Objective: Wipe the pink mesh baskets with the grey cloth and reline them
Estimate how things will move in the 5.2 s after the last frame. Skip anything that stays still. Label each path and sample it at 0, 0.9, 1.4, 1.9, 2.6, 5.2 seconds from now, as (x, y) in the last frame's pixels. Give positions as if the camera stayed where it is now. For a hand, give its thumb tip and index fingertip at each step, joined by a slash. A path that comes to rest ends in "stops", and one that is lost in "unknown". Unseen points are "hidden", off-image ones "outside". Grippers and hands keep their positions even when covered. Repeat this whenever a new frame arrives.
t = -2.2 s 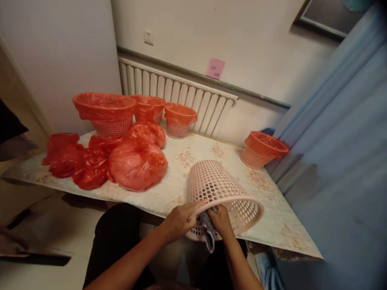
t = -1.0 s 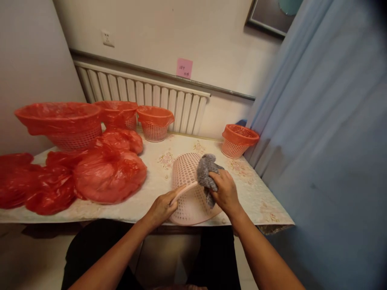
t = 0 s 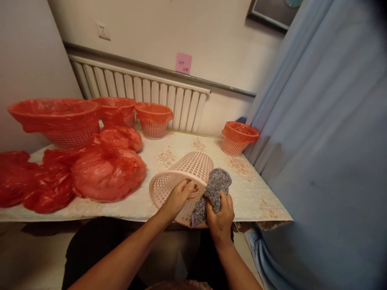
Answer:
pink mesh basket: (183, 185) (186, 170) (195, 180) (204, 183) (200, 186) (195, 179)
grey cloth: (213, 191) (232, 188) (224, 183) (193, 168) (235, 185) (230, 189)
left hand: (195, 183)/(197, 183) (182, 179)/(188, 172) (184, 182)/(190, 179) (179, 187)/(182, 189) (182, 194)/(184, 195) (175, 178)/(175, 181)
right hand: (210, 199)/(217, 189) (241, 193)/(243, 187) (228, 180)/(226, 177) (184, 182)/(181, 173) (239, 187)/(238, 181) (230, 180)/(229, 178)

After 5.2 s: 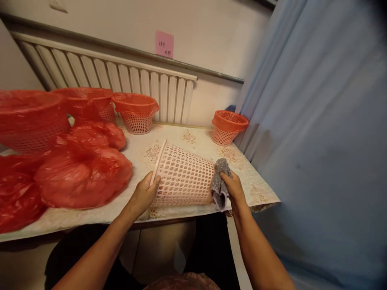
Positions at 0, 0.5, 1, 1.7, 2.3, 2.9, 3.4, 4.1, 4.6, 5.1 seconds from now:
pink mesh basket: (183, 176) (184, 173) (184, 175) (186, 181) (178, 177) (185, 180) (183, 178) (178, 181) (180, 181) (175, 181)
grey cloth: (221, 182) hidden hidden (174, 170) (208, 177) (174, 173) (177, 167) (209, 179) (184, 174) (203, 170)
left hand: (161, 177)/(161, 181) (160, 175)/(160, 180) (158, 181)/(160, 185) (156, 186)/(161, 185) (159, 194)/(162, 196) (159, 198)/(164, 196) (161, 197)/(164, 199) (170, 188)/(173, 181) (172, 182)/(178, 179) (173, 191)/(179, 184)

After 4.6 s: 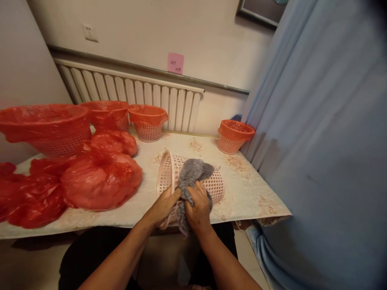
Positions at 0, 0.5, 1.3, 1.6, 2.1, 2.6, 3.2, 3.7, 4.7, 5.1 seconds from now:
grey cloth: (192, 180) (211, 178) (189, 182) (190, 175) (221, 182) (220, 187) (187, 178) (220, 184) (211, 177) (220, 182)
left hand: (181, 187)/(186, 184) (182, 195)/(188, 190) (181, 203)/(185, 203) (181, 209)/(187, 204) (185, 230)/(194, 215) (182, 173)/(191, 175) (179, 183)/(185, 181) (185, 193)/(190, 187) (186, 214)/(193, 202) (188, 216)/(194, 203)
right hand: (191, 197)/(187, 186) (211, 179)/(208, 170) (186, 203)/(179, 191) (192, 182)/(188, 171) (224, 181)/(221, 177) (223, 188)/(221, 181) (185, 194)/(179, 184) (222, 184)/(220, 180) (212, 177)/(208, 173) (223, 181)/(220, 179)

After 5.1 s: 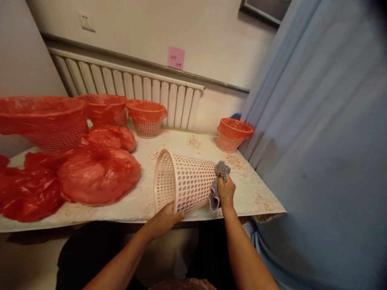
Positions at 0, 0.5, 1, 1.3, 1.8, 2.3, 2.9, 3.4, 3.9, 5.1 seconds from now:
grey cloth: (219, 180) (206, 179) (188, 178) (212, 173) (209, 188) (192, 173) (216, 176) (218, 188) (189, 177) (194, 171)
left hand: (188, 211)/(194, 199) (182, 178)/(190, 177) (182, 189)/(189, 189) (186, 190)/(195, 188) (186, 193)/(196, 188) (188, 203)/(193, 195) (190, 207)/(195, 197) (185, 181)/(194, 181) (185, 188)/(191, 186) (184, 194)/(191, 189)

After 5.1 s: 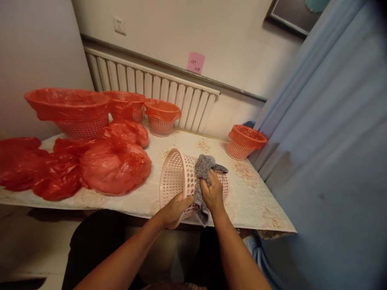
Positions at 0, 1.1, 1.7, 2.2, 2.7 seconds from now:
grey cloth: (206, 175) (198, 174) (220, 179) (212, 188) (211, 175)
left hand: (196, 196)/(202, 192) (195, 213)/(199, 206) (196, 178)/(201, 174) (198, 186)/(203, 178) (198, 193)/(203, 182)
right hand: (205, 179)/(200, 174) (194, 188)/(189, 177) (220, 181)/(217, 175) (207, 199)/(205, 189) (212, 175)/(207, 171)

